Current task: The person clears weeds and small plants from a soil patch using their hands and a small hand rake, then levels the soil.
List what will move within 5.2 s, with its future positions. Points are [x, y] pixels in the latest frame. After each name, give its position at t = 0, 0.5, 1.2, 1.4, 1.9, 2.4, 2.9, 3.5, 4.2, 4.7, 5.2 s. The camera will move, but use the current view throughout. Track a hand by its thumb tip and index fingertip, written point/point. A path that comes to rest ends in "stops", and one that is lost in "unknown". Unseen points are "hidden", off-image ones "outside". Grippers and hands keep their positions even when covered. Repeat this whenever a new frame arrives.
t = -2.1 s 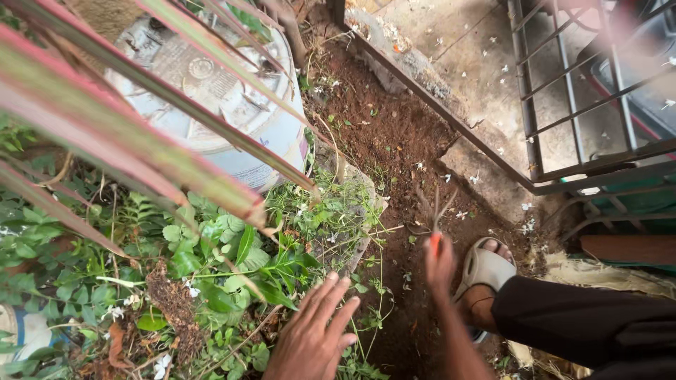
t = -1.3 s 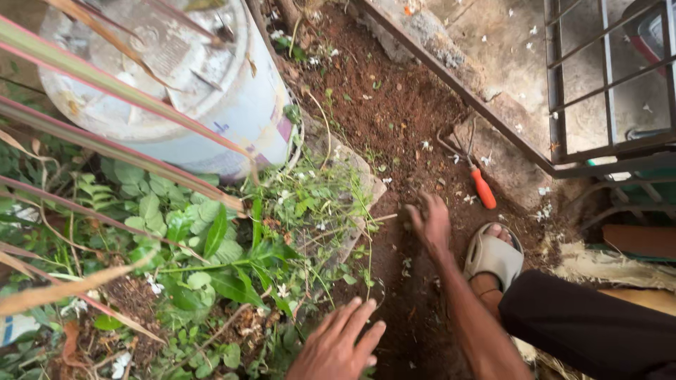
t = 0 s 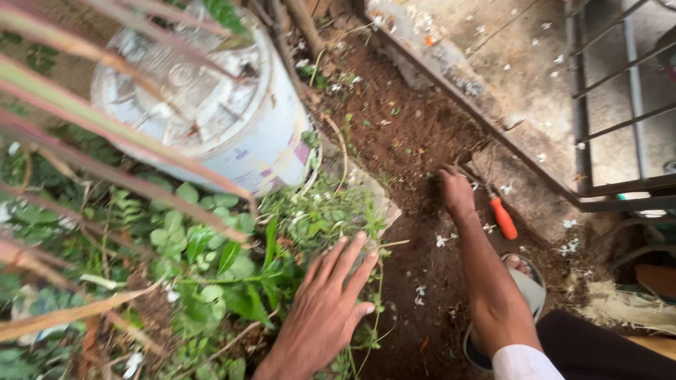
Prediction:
hand rake with orange handle: [494, 201] [494, 201] [494, 201] [494, 201] [487, 196] [413, 236] [432, 179] [470, 211] [481, 256] [470, 248] [460, 278]
small handful of pulled weeds: [448, 172] [443, 238] [194, 304] [177, 307] hidden hidden hidden hidden hidden hidden hidden
tangle of thin green weeds: [343, 211] [343, 211] [343, 211] [343, 211] [343, 211] [343, 211] [343, 211] [343, 211] [343, 211] [356, 190] [331, 202]
left hand: [371, 303]/[369, 252] [358, 314]/[353, 258] [185, 322]/[190, 289] [187, 320]/[174, 277] [220, 290]/[199, 264] [278, 277]/[262, 242] [287, 286]/[276, 245] [405, 309]/[404, 239] [421, 231]/[424, 185] [391, 232]/[384, 189] [352, 217]/[363, 201]
right hand: [443, 183]/[437, 175] [426, 254]/[433, 243] [192, 325]/[177, 315] [172, 338]/[165, 290] [480, 208]/[502, 188] [418, 237]/[414, 254] [438, 182]/[441, 193] [479, 216]/[485, 231] [477, 256]/[467, 277] [465, 251]/[462, 270] [454, 272]/[449, 292]

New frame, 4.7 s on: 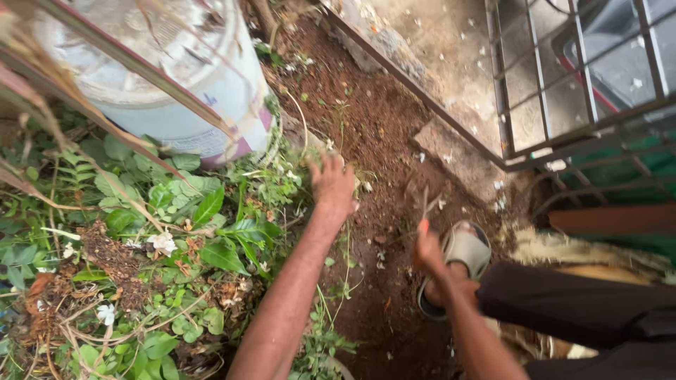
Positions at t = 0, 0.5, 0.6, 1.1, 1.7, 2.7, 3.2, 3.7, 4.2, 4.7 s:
hand rake with orange handle: [424, 224] [415, 253] [402, 262] [402, 277] [428, 218] [425, 211] [418, 236] [450, 186] [397, 241] [371, 277]
tangle of thin green weeds: [322, 164] [295, 178] [279, 176] [276, 134] [274, 153] stops
left hand: [355, 206]/[348, 165] [316, 194]/[327, 179] [305, 185]/[311, 183] [276, 156]/[275, 157] [336, 213]/[335, 168] [327, 217]/[327, 168] stops
right hand: [419, 227]/[417, 245] [410, 248]/[405, 266] [399, 262]/[393, 280] [389, 274]/[390, 295] [415, 222]/[422, 229] [416, 216]/[419, 218] [412, 242]/[410, 247] [432, 189]/[432, 198] [397, 242]/[397, 242] [437, 182]/[462, 169]

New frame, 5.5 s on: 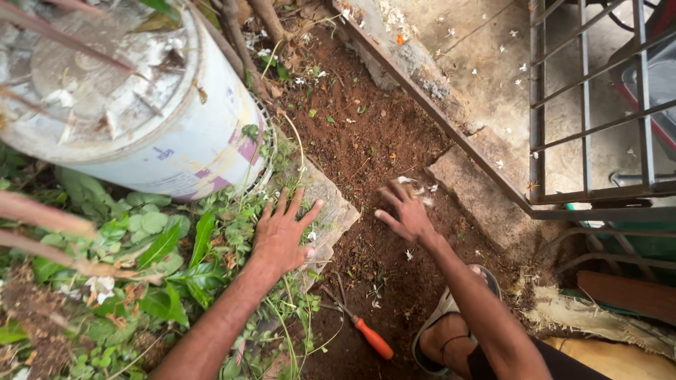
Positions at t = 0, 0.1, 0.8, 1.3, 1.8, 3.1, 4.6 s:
handful of debris with white flowers: [417, 190] [420, 190] [383, 230] [389, 224] [404, 249] [404, 249] [416, 230]
left hand: [310, 255]/[321, 201] [311, 255]/[320, 202] [309, 268]/[322, 181] [309, 261]/[321, 174] [303, 256]/[321, 178] [304, 257]/[323, 177] [307, 252]/[328, 177]
right hand: [383, 207]/[389, 185] [393, 195]/[399, 178] [378, 205]/[376, 195] [369, 261]/[361, 232] [343, 279]/[339, 243] [357, 253]/[358, 228] [395, 226]/[423, 189]

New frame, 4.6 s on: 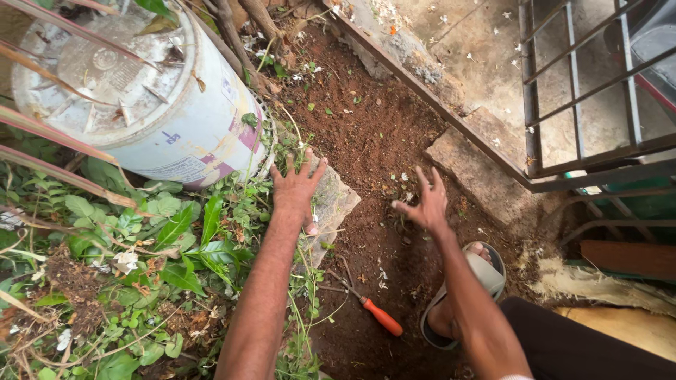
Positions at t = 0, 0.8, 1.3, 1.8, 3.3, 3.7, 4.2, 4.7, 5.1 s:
handful of debris with white flowers: [402, 195] [399, 190] [402, 194] [391, 194] [399, 207] [365, 210] [97, 249] [80, 272] [65, 302]
left hand: [309, 230]/[324, 160] [306, 203]/[351, 174] [391, 214]/[401, 195] [379, 221]/[379, 187] [381, 202]/[384, 195] [352, 222]/[357, 212] [52, 308]/[52, 248] [37, 301]/[26, 276] [377, 269]/[381, 215]
right hand: [393, 205]/[417, 168] [393, 199]/[418, 187] [400, 208]/[405, 180] [403, 225]/[404, 181] [396, 218]/[396, 206] [354, 234]/[350, 220] [70, 350]/[28, 310] outside/[81, 351] [417, 221]/[435, 191]

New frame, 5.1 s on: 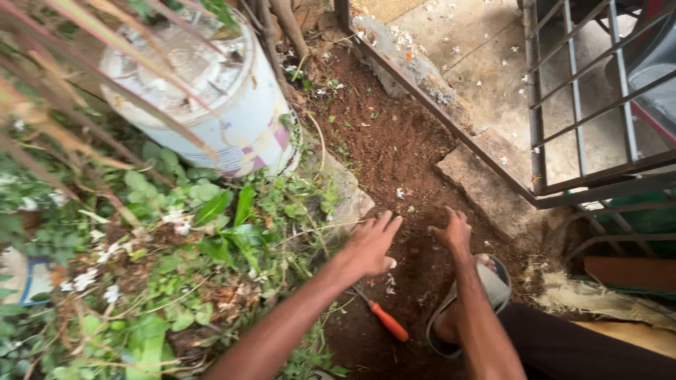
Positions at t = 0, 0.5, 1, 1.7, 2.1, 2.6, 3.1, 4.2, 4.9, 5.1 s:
hand rake with orange handle: [374, 306] [374, 306] [374, 306] [374, 306] [374, 306] [374, 306] [374, 306] hidden [423, 166] [409, 177]
handful of soil and dry debris: [414, 237] [414, 237] [412, 211] [407, 236] [398, 225] [266, 267] [121, 309] [111, 304] stops
left hand: [390, 265]/[396, 216] [391, 221]/[409, 190] [401, 230]/[400, 193] [400, 239]/[401, 221] [387, 230]/[389, 212] [257, 273]/[258, 256] [125, 323]/[100, 289] [356, 314]/[364, 283] [368, 188]/[354, 131] [358, 155]/[336, 108]
right hand: [427, 231]/[445, 204] [400, 252]/[423, 218] [410, 234]/[410, 193] [402, 243]/[407, 222] [385, 235]/[395, 210] [259, 285]/[243, 243] [122, 363]/[98, 315] [367, 306]/[364, 287] [426, 173]/[425, 169] [400, 155]/[401, 149]

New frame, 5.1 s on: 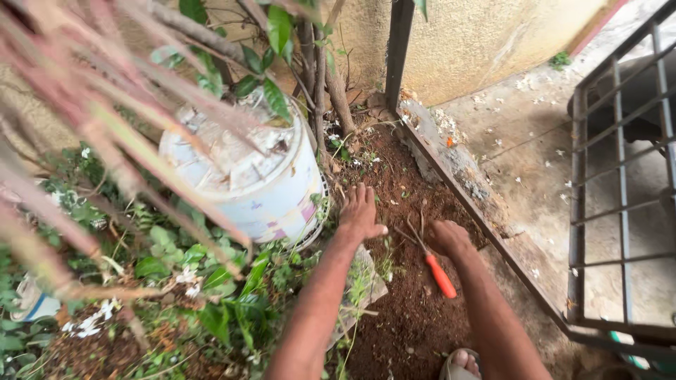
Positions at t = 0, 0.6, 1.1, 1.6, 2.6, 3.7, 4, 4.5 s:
left hand: [382, 233]/[367, 185] [366, 213]/[344, 186] [365, 200]/[338, 179] [359, 193]/[343, 183] [372, 206]/[342, 194] [343, 214]/[339, 212] [374, 199]/[369, 193] [394, 194]/[386, 187]
right hand: [425, 238]/[427, 231] [369, 183]/[361, 167] [356, 179]/[344, 165] [354, 183]/[350, 175] [377, 194]/[368, 185] [390, 189]/[383, 185] stops

